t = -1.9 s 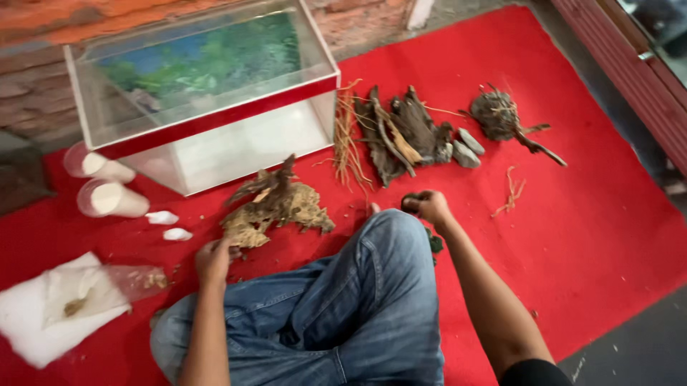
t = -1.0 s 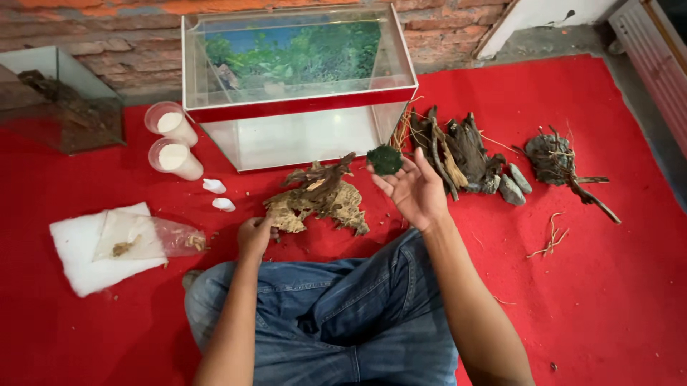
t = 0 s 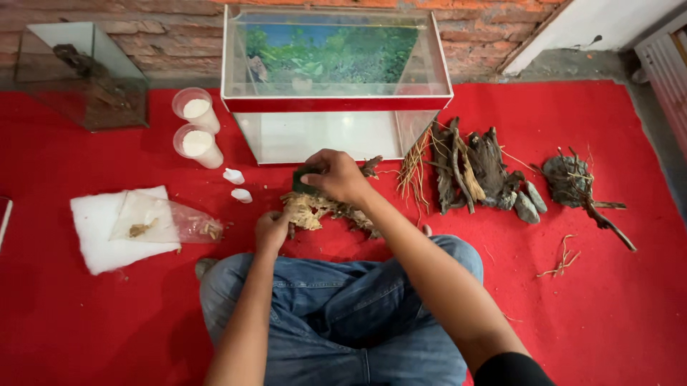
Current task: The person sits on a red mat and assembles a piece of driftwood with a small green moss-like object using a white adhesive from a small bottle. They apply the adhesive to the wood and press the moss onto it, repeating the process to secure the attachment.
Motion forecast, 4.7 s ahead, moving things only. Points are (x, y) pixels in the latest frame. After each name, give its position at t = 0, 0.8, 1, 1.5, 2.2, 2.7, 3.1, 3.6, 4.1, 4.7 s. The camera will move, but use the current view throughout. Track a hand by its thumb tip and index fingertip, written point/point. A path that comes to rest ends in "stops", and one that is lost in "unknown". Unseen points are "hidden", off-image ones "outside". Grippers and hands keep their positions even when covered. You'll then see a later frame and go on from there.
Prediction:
dark green moss clump: (306, 180) (306, 184) (303, 183) (305, 186) (317, 158) (380, 154) (378, 157) (379, 156) (380, 156) (415, 118)
right hand: (305, 180)/(307, 166) (299, 176)/(300, 167) (296, 175)/(297, 165) (296, 178)/(297, 170) (315, 151)/(315, 139) (386, 147)/(390, 145) (384, 151)/(387, 148) (383, 151)/(387, 149) (384, 149)/(387, 148) (428, 109)/(418, 112)

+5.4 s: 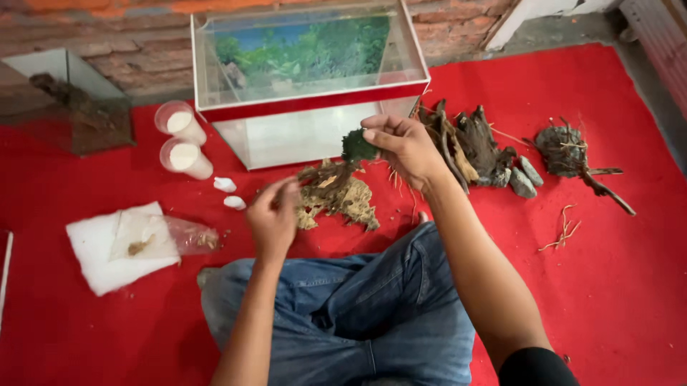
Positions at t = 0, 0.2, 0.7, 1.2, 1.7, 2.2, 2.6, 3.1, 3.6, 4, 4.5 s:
dark green moss clump: (359, 146) (342, 156) (343, 157) (402, 181) (389, 189) (390, 195) (392, 197) (392, 199) (396, 193) (389, 204) (387, 200)
left hand: (294, 184)/(293, 178) (314, 176)/(308, 172) (341, 163)/(331, 157) (271, 231)/(261, 223) (280, 236)/(273, 225) (281, 236)/(273, 225) (282, 234)/(274, 224) (282, 234)/(274, 224) (280, 235)/(273, 223) (278, 238)/(271, 229) (180, 219)/(178, 213)
right hand: (368, 136)/(367, 124) (351, 151)/(355, 130) (348, 158)/(352, 137) (402, 178)/(403, 169) (392, 191)/(390, 187) (397, 202)/(388, 188) (405, 199)/(406, 189) (395, 206)/(394, 194) (399, 196)/(397, 190) (388, 211)/(392, 208) (387, 208)/(387, 199)

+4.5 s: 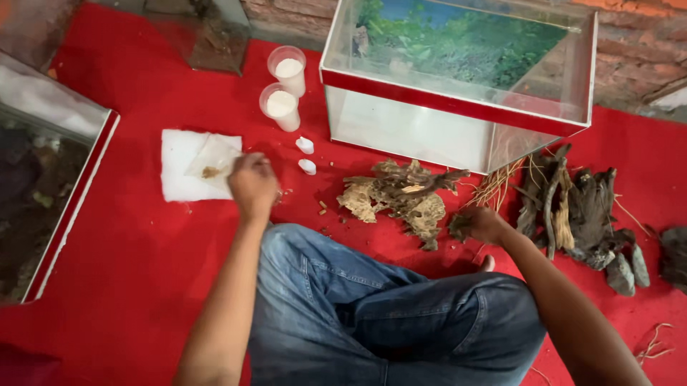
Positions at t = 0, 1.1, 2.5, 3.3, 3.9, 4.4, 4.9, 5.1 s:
left hand: (262, 163)/(263, 157) (340, 203)/(338, 196) (409, 222)/(405, 216) (412, 223)/(412, 219) (412, 223)/(413, 218) (411, 217)/(414, 215) (417, 215)/(420, 212) (411, 218)/(413, 213)
right hand: (456, 233)/(460, 223) (481, 235)/(478, 231) (413, 221)/(413, 216) (418, 225)/(419, 221) stops

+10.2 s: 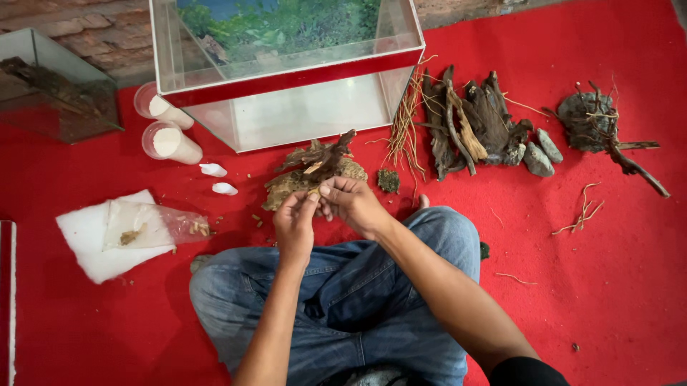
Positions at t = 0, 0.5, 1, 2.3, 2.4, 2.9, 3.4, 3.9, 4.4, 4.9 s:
small tan cigarette filter: (317, 191) (318, 192) (344, 162) (350, 137) stops
left hand: (317, 194)/(320, 197) (317, 197)/(318, 196) (292, 199)/(294, 198) (268, 215)/(270, 216) stops
right hand: (319, 189)/(318, 193) (319, 189)/(319, 190) (347, 160)/(344, 160) (354, 140)/(352, 134) (355, 144)/(352, 133) (355, 133)/(352, 130) (352, 139)/(350, 136) (352, 142)/(350, 133) (355, 135)/(358, 123) (351, 137)/(352, 132)

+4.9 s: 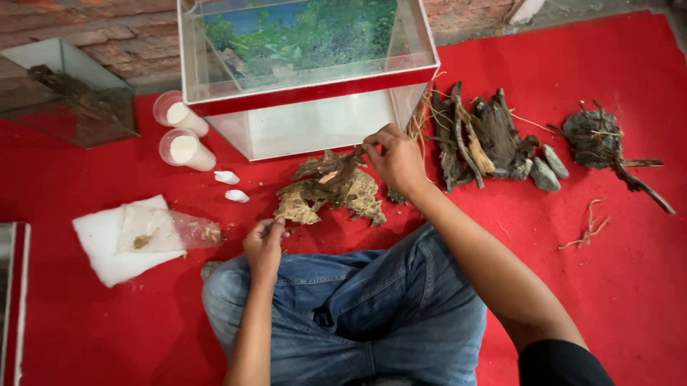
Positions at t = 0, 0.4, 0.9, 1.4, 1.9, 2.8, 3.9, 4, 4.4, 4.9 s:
small white glue bottle: (236, 195) (236, 195) (236, 195) (231, 197) (230, 200) (369, 147) (402, 127) stops
left hand: (281, 221)/(283, 222) (263, 212)/(267, 220) (240, 210)/(211, 203) (241, 194)/(232, 190) (242, 201)/(224, 197) (386, 160)/(360, 137) (322, 174)/(311, 165) stops
right hand: (364, 148)/(365, 143) (373, 133)/(375, 131) (416, 121)/(412, 128) (403, 127)/(399, 134) (403, 130)/(400, 138) (380, 154)/(373, 143) (399, 118)/(400, 124) stops

